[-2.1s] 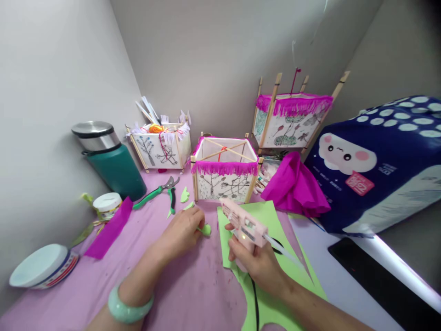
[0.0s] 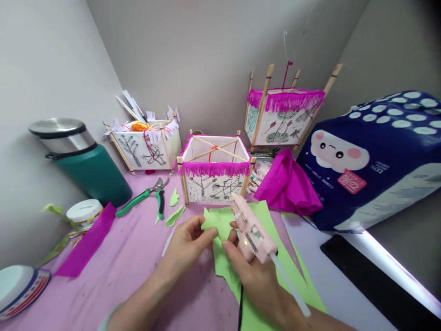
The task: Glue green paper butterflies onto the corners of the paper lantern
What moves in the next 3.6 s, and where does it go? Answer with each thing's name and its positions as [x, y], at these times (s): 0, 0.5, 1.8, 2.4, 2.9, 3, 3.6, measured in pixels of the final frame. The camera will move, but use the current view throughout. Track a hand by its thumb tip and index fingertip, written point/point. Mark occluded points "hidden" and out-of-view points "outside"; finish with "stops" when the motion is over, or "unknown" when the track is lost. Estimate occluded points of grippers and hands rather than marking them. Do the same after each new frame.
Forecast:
pink hot glue gun: [252, 232] [254, 240] [241, 248] stops
green paper butterfly: [217, 223] [199, 232] [195, 230] [193, 229] [194, 230] [195, 230] [184, 220]
left hand: [221, 228]/[216, 230] [199, 224]/[201, 224] [183, 224]/[195, 225] [184, 223]/[195, 223] [183, 224]/[195, 225] [184, 223]/[195, 225] [185, 215]/[186, 215]
right hand: [225, 240]/[229, 230] [233, 247]/[225, 244] [225, 261]/[220, 268] [224, 260]/[224, 278] [223, 260]/[225, 283] [223, 260]/[226, 284] [224, 258]/[225, 277]

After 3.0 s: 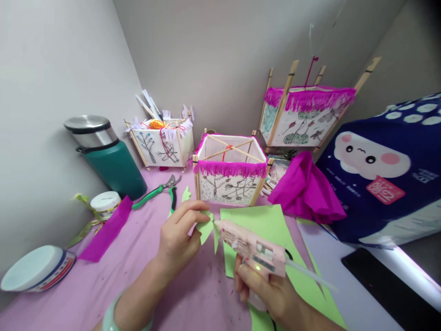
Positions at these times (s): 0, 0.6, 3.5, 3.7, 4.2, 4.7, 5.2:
pink hot glue gun: [255, 252] [255, 251] hidden hidden [255, 251] [271, 240] [307, 228]
green paper butterfly: [209, 229] [200, 217] [196, 157] stops
left hand: [197, 221]/[209, 223] [198, 213]/[200, 213] [200, 161]/[197, 160] stops

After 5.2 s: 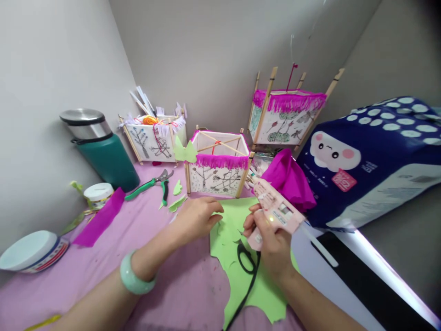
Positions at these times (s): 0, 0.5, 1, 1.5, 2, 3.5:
pink hot glue gun: [277, 210] [265, 214] [258, 217] [260, 209] [259, 212] [246, 223]
green paper butterfly: hidden hidden [218, 210] [228, 216] [227, 218] [213, 206]
left hand: [220, 216]/[223, 215] [233, 242]/[225, 225] [217, 208]/[221, 210] [220, 214]/[229, 212] [218, 215]/[229, 218] [198, 201]/[209, 205]
right hand: [257, 211]/[253, 211] [247, 217]/[246, 216] [242, 219]/[238, 219] [237, 215]/[240, 212] [237, 218]/[239, 214] [228, 229]/[228, 244]

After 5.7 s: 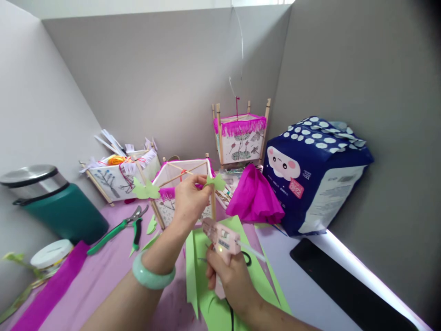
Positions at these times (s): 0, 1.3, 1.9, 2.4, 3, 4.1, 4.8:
green paper butterfly: [145, 190] [145, 190] [145, 190] [145, 190] [145, 190] [188, 193] [203, 171]
green paper butterfly: [216, 183] [216, 180] [216, 180] [215, 181] [214, 182] [213, 160] [200, 148]
paper lantern with magenta fringe and short posts: [181, 190] [181, 190] [181, 190] [181, 190] [181, 190] [184, 194] [171, 192]
left hand: [212, 185]/[209, 187] [211, 182]/[208, 189] [213, 180]/[208, 187] [208, 186]/[209, 175] [156, 209]/[150, 207] [151, 202]/[148, 202] [144, 202]/[145, 208]
right hand: [209, 251]/[209, 266] [207, 252]/[209, 269] [206, 253]/[208, 269] [206, 250]/[207, 260] [203, 249]/[206, 262] [203, 250]/[206, 264] [207, 246]/[209, 249]

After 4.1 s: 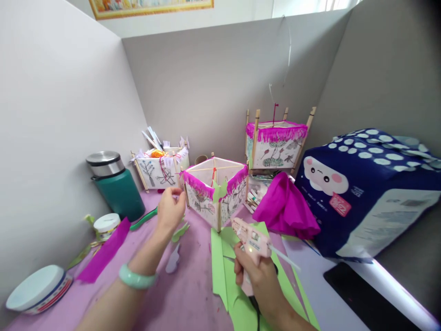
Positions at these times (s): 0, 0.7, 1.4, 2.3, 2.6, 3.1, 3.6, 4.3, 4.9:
pink hot glue gun: [252, 242] [255, 241] [260, 245] [255, 246] [255, 247] [255, 248] [255, 243] [257, 243] [209, 255]
green paper butterfly: [220, 191] [239, 172] [255, 172] [250, 175] [256, 174] stops
green paper butterfly: [247, 163] [237, 150] [223, 154] stops
green paper butterfly: [180, 233] [180, 233] [180, 233] [182, 228] [183, 227] [209, 235] [228, 244] [220, 240] [119, 211]
paper lantern with magenta fringe and short posts: [216, 191] [207, 188] [220, 190] stops
left hand: [187, 194]/[183, 193] [182, 193]/[182, 198] [211, 213]/[207, 217] [202, 212]/[198, 218] [184, 229]/[177, 233] [212, 236]/[203, 234] [226, 242]/[224, 259] [223, 243]/[216, 252] [133, 212]/[128, 218]
right hand: [235, 246]/[235, 261] [238, 243]/[238, 248] [240, 249]/[240, 247] [236, 250]/[236, 249] [236, 250]/[236, 249] [232, 254]/[234, 250] [235, 251]/[239, 258] [235, 248]/[239, 244] [190, 269]/[192, 276]

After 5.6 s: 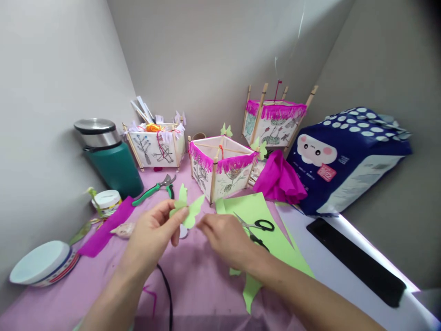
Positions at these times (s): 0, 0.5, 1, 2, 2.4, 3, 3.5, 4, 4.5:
green paper butterfly: [188, 207] [229, 235] [255, 261] [230, 240] [220, 228] [218, 248] [193, 262] [197, 253] [228, 256]
light green paper sheet: [252, 234] [252, 234] [252, 234] [267, 251] [267, 257] [259, 258] [228, 252] [235, 247] [240, 246]
black-handled scissors: [254, 230] [254, 230] [254, 230] [276, 235] [280, 239] [275, 235] [245, 223] [247, 220] [249, 219]
left hand: [187, 209]/[185, 214] [228, 234]/[224, 242] [250, 246]/[256, 266] [233, 246]/[225, 250] [216, 231]/[216, 236] [213, 253]/[209, 255] [192, 275]/[186, 280] [195, 264]/[189, 267] [228, 268]/[225, 278]
right hand: [199, 224]/[201, 232] [273, 235]/[273, 237] [257, 255]/[256, 255] [261, 271]/[253, 269] outside/[277, 307] [332, 308]/[299, 294] [283, 258]/[270, 260] [311, 274]/[288, 257] [265, 318]/[254, 294]

